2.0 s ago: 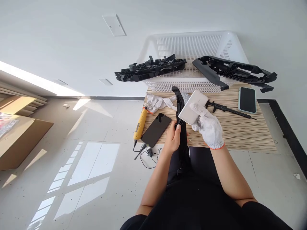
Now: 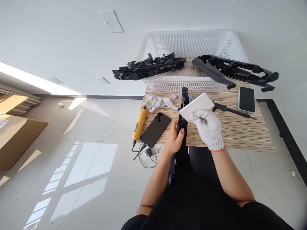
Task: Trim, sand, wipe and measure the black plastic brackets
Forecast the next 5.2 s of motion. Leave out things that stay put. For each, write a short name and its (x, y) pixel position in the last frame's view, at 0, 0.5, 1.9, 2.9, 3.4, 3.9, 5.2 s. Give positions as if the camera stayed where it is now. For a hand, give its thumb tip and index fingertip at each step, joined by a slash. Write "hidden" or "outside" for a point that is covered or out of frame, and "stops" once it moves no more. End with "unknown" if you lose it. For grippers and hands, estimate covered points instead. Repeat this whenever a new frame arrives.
white and grey sanding sponge: (197, 107) (198, 106) (196, 99) (195, 103) (194, 111) (192, 110) (188, 111)
right hand: (192, 117)/(191, 115) (192, 117)/(190, 115) (192, 108)/(190, 104) (191, 111)/(193, 99) (189, 113)/(189, 115) (190, 107)/(190, 114) (186, 107)/(186, 113)

